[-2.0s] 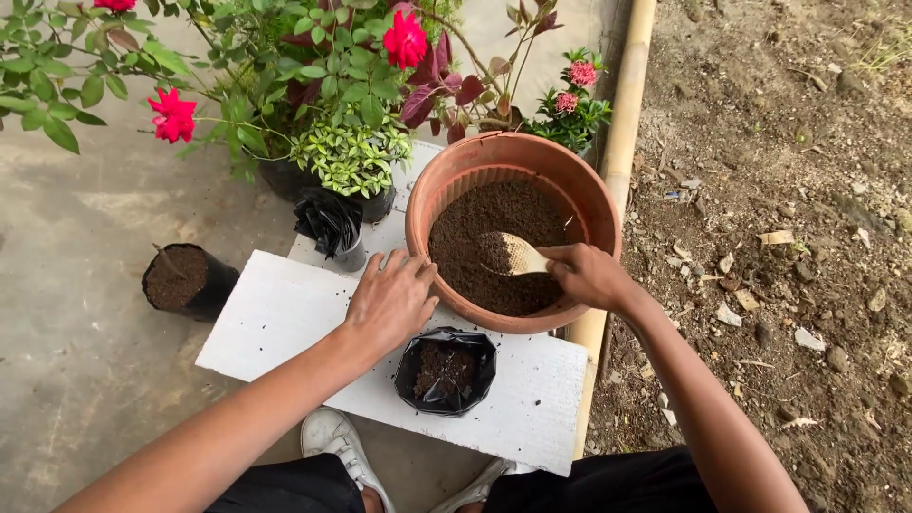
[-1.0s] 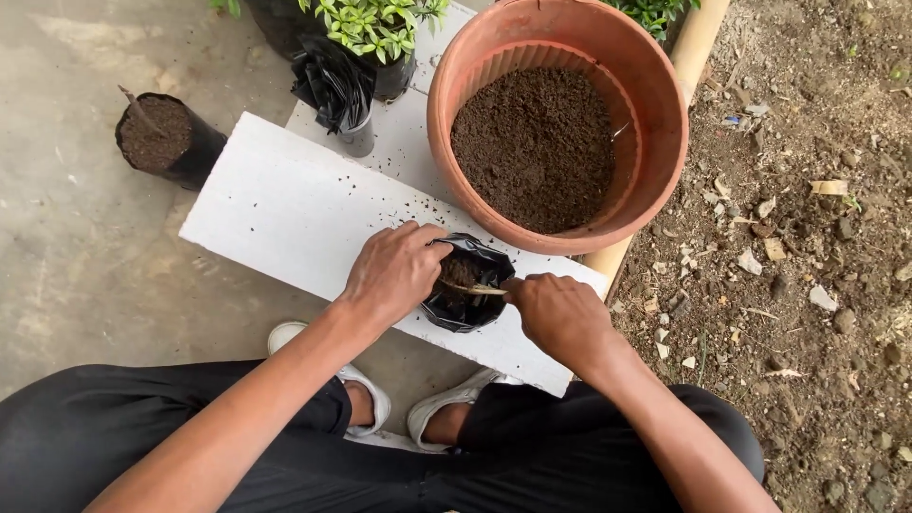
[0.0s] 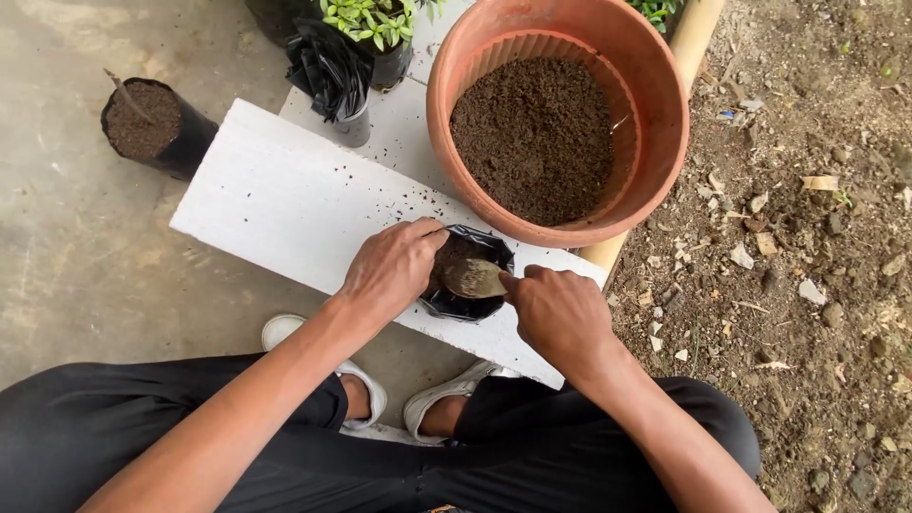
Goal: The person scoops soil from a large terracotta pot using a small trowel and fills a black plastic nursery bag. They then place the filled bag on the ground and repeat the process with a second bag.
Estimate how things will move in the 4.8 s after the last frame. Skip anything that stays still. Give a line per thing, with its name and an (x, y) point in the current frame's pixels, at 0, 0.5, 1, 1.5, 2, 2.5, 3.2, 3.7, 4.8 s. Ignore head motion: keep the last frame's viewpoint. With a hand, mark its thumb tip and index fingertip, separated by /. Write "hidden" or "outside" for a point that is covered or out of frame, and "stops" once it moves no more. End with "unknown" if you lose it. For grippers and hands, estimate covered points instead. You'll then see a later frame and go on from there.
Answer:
cream plastic scoop spoon: (482, 279) (484, 266) (470, 273) (478, 271) (467, 284) (478, 282) (481, 268) (486, 279) (567, 187)
left hand: (424, 246)/(445, 237) (425, 251)/(448, 241) (424, 255)/(446, 239) (421, 258)/(446, 238) (422, 259)/(448, 238) (419, 256)/(445, 241) (417, 256)/(444, 240) (430, 249)/(452, 233) (511, 130)/(531, 103)
right hand: (530, 296)/(516, 295) (534, 294)/(518, 288) (515, 294)/(495, 286) (529, 289)/(519, 296) (522, 292)/(509, 295) (537, 298)/(524, 300) (538, 293)/(526, 296) (530, 291)/(523, 291) (606, 185)/(610, 201)

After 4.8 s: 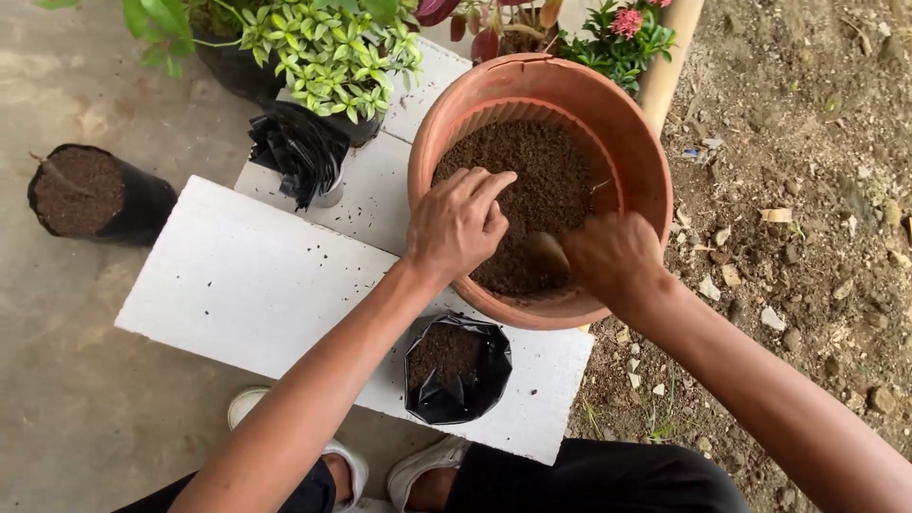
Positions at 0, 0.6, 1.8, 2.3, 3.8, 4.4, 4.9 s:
cream plastic scoop spoon: (549, 252) (538, 175) (550, 208) (579, 213) (493, 350) (474, 334) (458, 346)
left hand: (491, 201)/(512, 174) (495, 207)/(514, 178) (477, 202)/(500, 178) (482, 251)/(500, 225) (414, 382)/(417, 309) (415, 347)/(422, 307) (400, 334)/(427, 298)
right hand: (588, 253)/(592, 267) (569, 198)/(569, 198) (584, 228)/(575, 221) (609, 243)/(592, 229) (548, 363)/(534, 346) (519, 362)/(502, 340) (512, 367)/(492, 349)

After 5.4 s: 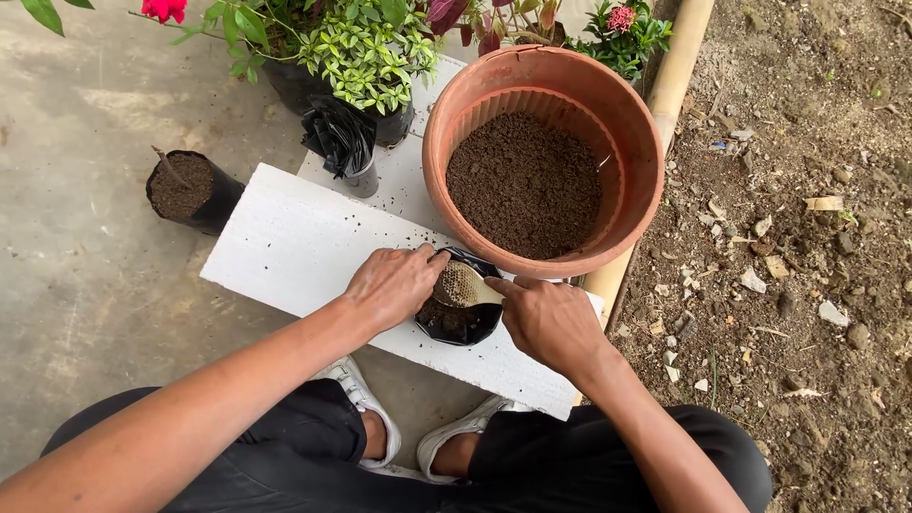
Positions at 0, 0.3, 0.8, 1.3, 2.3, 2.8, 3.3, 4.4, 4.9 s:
cream plastic scoop spoon: (469, 286) (472, 301) (479, 280) (472, 309) (466, 308) (479, 286) (484, 274) (473, 288) (478, 281)
left hand: (418, 273)/(444, 252) (422, 278)/(443, 249) (422, 282)/(452, 255) (414, 287)/(446, 253) (421, 292)/(434, 275) (425, 290)/(446, 273) (408, 284)/(446, 263) (411, 276)/(447, 254) (415, 280)/(446, 253)
right hand: (514, 309)/(498, 292) (512, 313)/(504, 306) (515, 297)/(507, 289) (506, 315)/(501, 304) (496, 315)/(492, 298) (515, 306)/(513, 292) (518, 289)/(518, 283) (513, 307)/(504, 303) (508, 302)/(503, 294)

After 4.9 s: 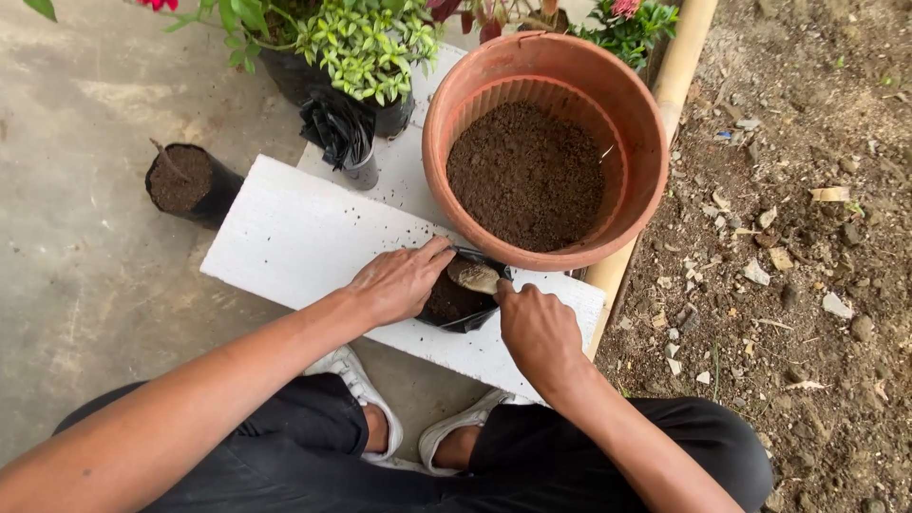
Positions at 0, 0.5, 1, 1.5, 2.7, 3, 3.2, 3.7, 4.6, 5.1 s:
cream plastic scoop spoon: (480, 278) (470, 307) (562, 212) (555, 118) (559, 171) (564, 183) (539, 213) (535, 214) (545, 196) (537, 217)
left hand: (417, 278)/(448, 251) (427, 272)/(453, 259) (452, 213)/(450, 204) (448, 200)/(443, 200) (457, 213)/(450, 195) (460, 215)/(456, 199) (460, 211)/(454, 200) (459, 209)/(451, 199) (425, 289)/(439, 254) (432, 308)/(436, 262)
right hand: (510, 299)/(505, 292) (510, 315)/(508, 308) (613, 249)/(605, 246) (598, 137)/(576, 119) (594, 177)/(581, 172) (590, 199)/(575, 190) (566, 216)/(553, 215) (564, 221)/(550, 218) (576, 210)/(563, 201) (576, 244)/(551, 222)

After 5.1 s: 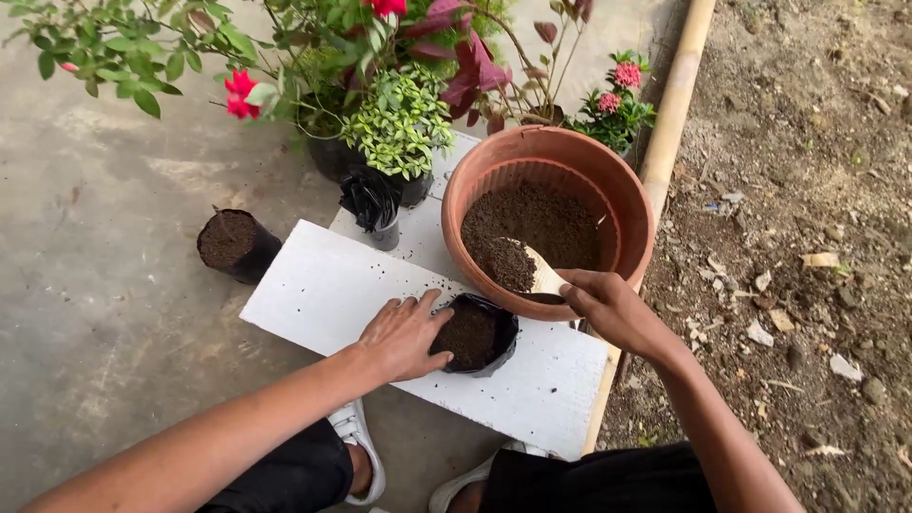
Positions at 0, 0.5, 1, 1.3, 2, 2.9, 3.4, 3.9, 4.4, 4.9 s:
cream plastic scoop spoon: (533, 272) (508, 307) (495, 321) (483, 324) (478, 330) (505, 332) (561, 228) (513, 252) (525, 273) (546, 278)
left hand: (442, 354)/(446, 314) (442, 347)/(450, 300) (444, 355)/(450, 296) (444, 355)/(451, 295) (449, 356)/(454, 292) (454, 337)/(451, 281) (476, 281)/(482, 267) (475, 272)/(474, 273) stops
right hand: (568, 295)/(546, 277) (547, 317)/(534, 309) (526, 339)/(534, 332) (533, 342)/(508, 332) (515, 346)/(507, 336) (557, 341)/(553, 332) (591, 260)/(586, 243) (545, 257)/(540, 258) (560, 271)/(545, 273) (576, 281)/(566, 280)

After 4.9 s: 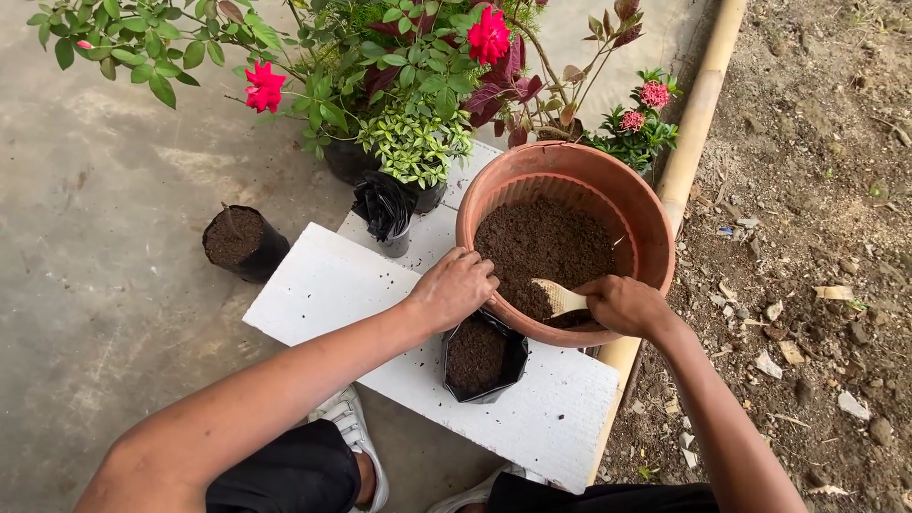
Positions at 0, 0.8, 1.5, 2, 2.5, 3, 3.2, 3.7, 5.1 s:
cream plastic scoop spoon: (557, 298) (560, 298) (506, 348) (483, 344) (485, 347) (483, 349) (487, 353) (559, 262) (564, 269)
left hand: (480, 284)/(482, 284) (456, 332)/(451, 306) (441, 331)/(421, 340) (439, 326)/(422, 338) (444, 329)/(434, 338) (449, 324)/(431, 339) (453, 308)/(435, 324) (465, 269)/(461, 255) (464, 270)/(469, 240)
right hand: (589, 303)/(577, 301) (607, 317)/(592, 307) (552, 367)/(545, 345) (531, 366)/(510, 338) (519, 356)/(520, 347) (526, 360)/(522, 363) (526, 361)/(529, 370) (596, 293)/(592, 285) (586, 281)/(580, 275)

